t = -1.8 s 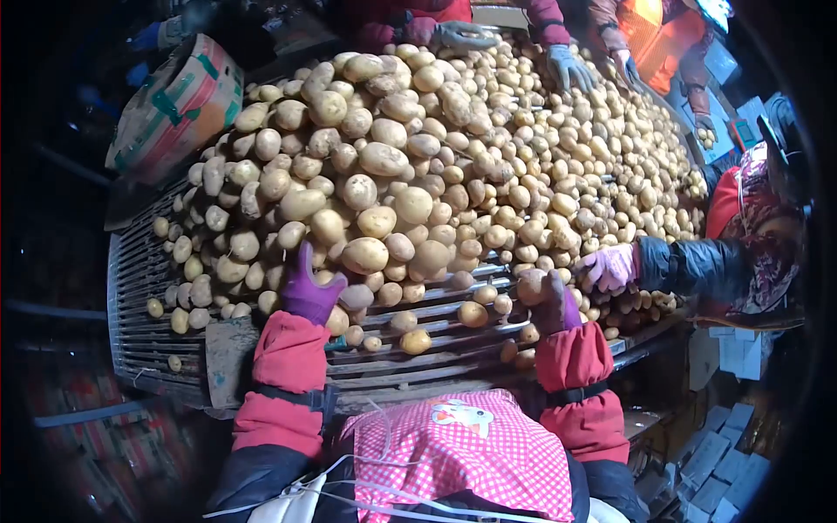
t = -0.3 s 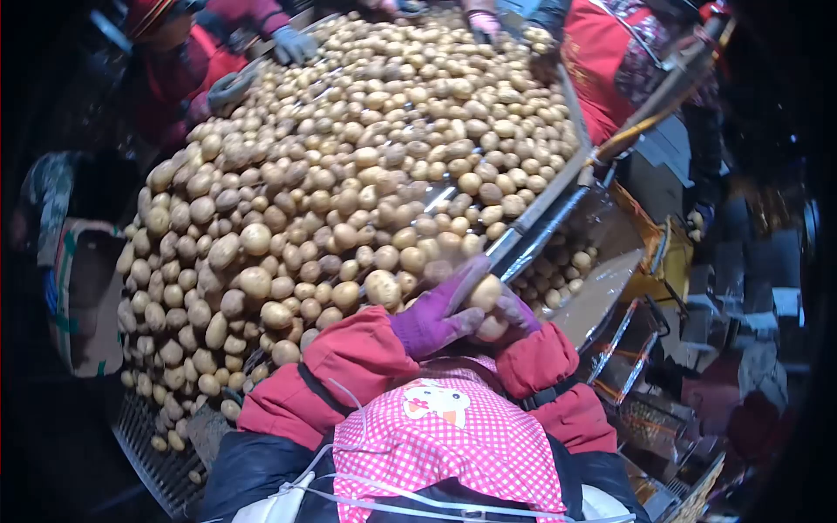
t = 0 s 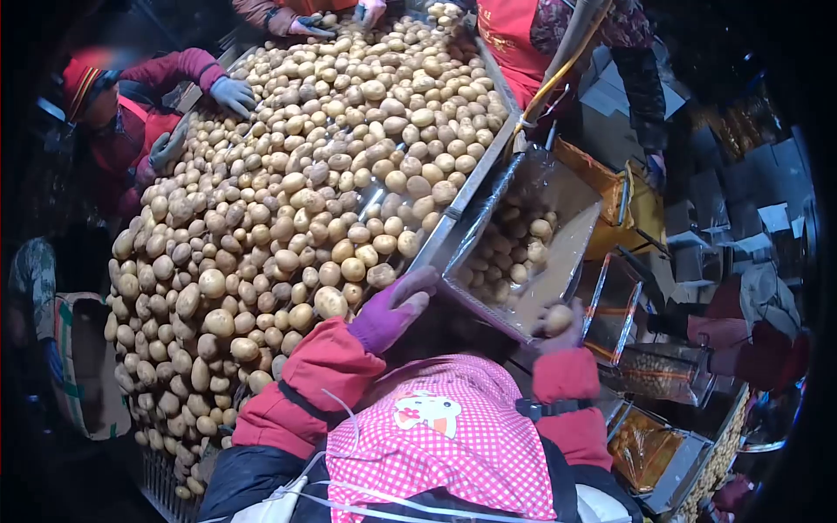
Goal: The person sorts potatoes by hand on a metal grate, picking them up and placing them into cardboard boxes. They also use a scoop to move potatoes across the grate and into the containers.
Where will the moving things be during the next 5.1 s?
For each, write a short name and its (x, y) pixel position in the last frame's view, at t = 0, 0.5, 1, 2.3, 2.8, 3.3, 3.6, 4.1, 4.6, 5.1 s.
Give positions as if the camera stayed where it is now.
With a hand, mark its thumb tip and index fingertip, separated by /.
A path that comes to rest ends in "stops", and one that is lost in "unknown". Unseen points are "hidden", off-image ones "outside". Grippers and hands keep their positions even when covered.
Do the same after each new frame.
oval yellow potato: hidden (321, 340) (291, 296) hidden hidden hidden hidden hidden hidden hidden
long yellow potato: hidden hidden hidden hidden hidden hidden hidden (218, 354) (521, 299) hidden
pair of round potatoes: hidden hidden hidden hidden hidden (257, 313) (255, 306) (265, 327) (546, 318) hidden
left hand: (426, 298)/(431, 270) (260, 338)/(251, 316) (298, 364)/(284, 334) (299, 321)/(294, 296) (217, 413)/(197, 405) (220, 358)/(196, 339) (220, 367)/(194, 341) (189, 359)/(199, 328) (485, 327)/(494, 268) (395, 289)/(387, 257)
right hand: (582, 298)/(554, 296) (507, 256)/(497, 240) (313, 312)/(293, 279) (517, 251)/(501, 243) (228, 338)/(209, 331) (273, 285)/(271, 274) (242, 292)/(227, 271) (246, 313)/(244, 316) (587, 308)/(529, 279) (586, 275)/(564, 266)

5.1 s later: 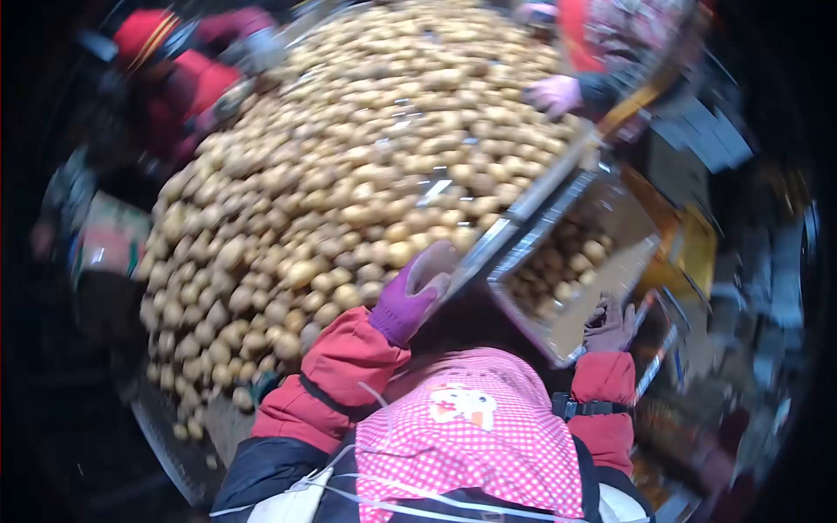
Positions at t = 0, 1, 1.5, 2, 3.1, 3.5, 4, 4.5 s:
pair of oval potatoes: hidden (301, 306) (380, 282) (595, 329) hidden hidden hidden hidden
pair of pale potatoes: hidden hidden (222, 246) (399, 253) hidden hidden hidden hidden
left hand: (442, 285)/(441, 250) (305, 309)/(281, 271) (234, 252)/(217, 231) (368, 226)/(421, 233) (398, 306)/(389, 270) (265, 361)/(241, 343) (289, 362)/(276, 345) (276, 316)/(254, 295)
right hand: (628, 309)/(609, 294) (298, 289)/(289, 281) (395, 254)/(363, 251) (622, 319)/(602, 296) (641, 314)/(626, 306) (389, 276)/(381, 257) (366, 270)/(361, 261) (365, 303)/(350, 291)

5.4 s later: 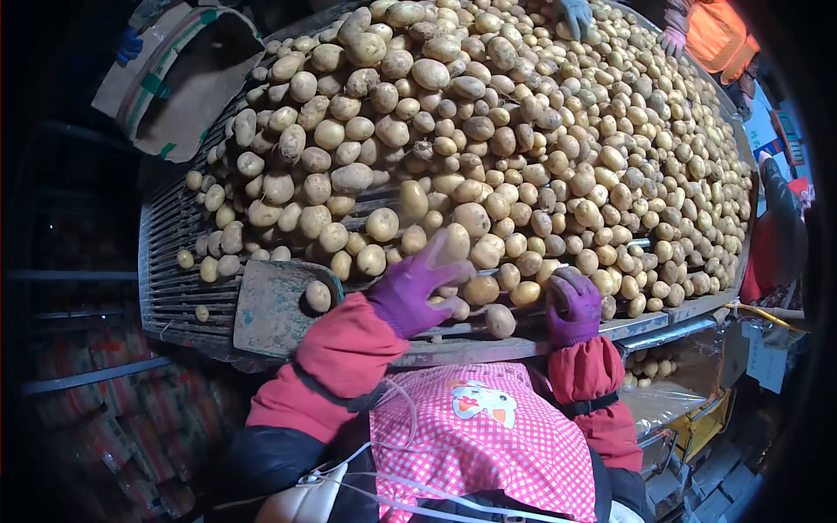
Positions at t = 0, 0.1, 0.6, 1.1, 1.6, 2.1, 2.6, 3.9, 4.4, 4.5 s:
handful of small potatoes: hidden hidden hidden (548, 333) (542, 332) (552, 324) (610, 346) (703, 453) hidden hidden
large yellow potato: (452, 245) (464, 246) (466, 246) (466, 246) (478, 255) (488, 255) (509, 218) hidden hidden hidden
left hand: (452, 286)/(455, 254) (436, 266)/(440, 241) (444, 236)/(432, 218) (442, 220)/(441, 186) (478, 265)/(472, 234) (464, 239)/(495, 216) (489, 209)/(510, 204) (632, 362)/(647, 329) (429, 284)/(404, 241) (415, 297)/(393, 249)
right hand: (552, 296)/(552, 280) (552, 296)/(553, 280) (559, 301)/(565, 281) (559, 310)/(542, 300) (564, 303)/(526, 276) (582, 282)/(535, 287) (634, 326)/(616, 322) (700, 467)/(703, 445) (605, 305)/(607, 280) (536, 309)/(537, 277)

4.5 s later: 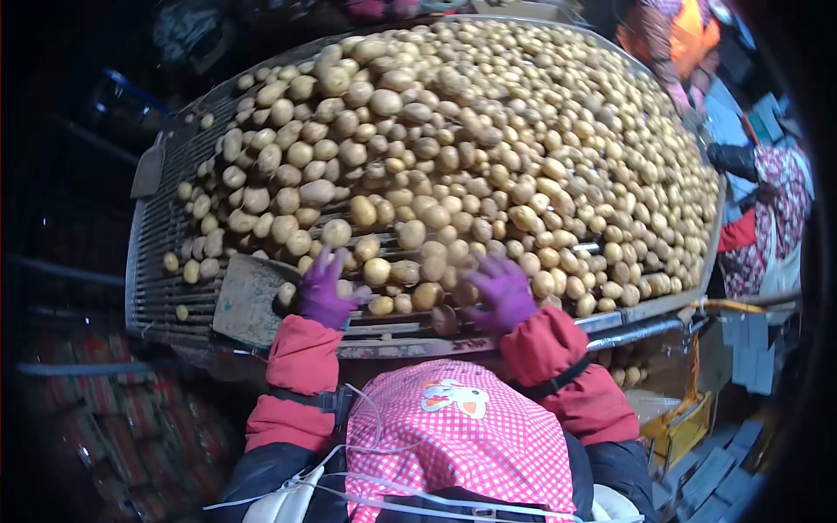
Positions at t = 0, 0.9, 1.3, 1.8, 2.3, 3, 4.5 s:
large oval potato: hidden hidden hidden (404, 224) (582, 363) (657, 434) hidden
oval tan potato: hidden hidden hidden (456, 256) (580, 397) hidden hidden
left hand: (364, 294)/(345, 250) (391, 224)/(392, 198) (376, 239)/(376, 200) (411, 249)/(420, 201) (562, 387)/(598, 340) (633, 408)/(619, 403) (448, 292)/(445, 249)
right hand: (472, 304)/(471, 273) (545, 243)/(550, 224) (410, 262)/(403, 240) (467, 246)/(460, 231) (608, 373)/(574, 345) (668, 437)/(661, 422) (476, 279)/(493, 263)

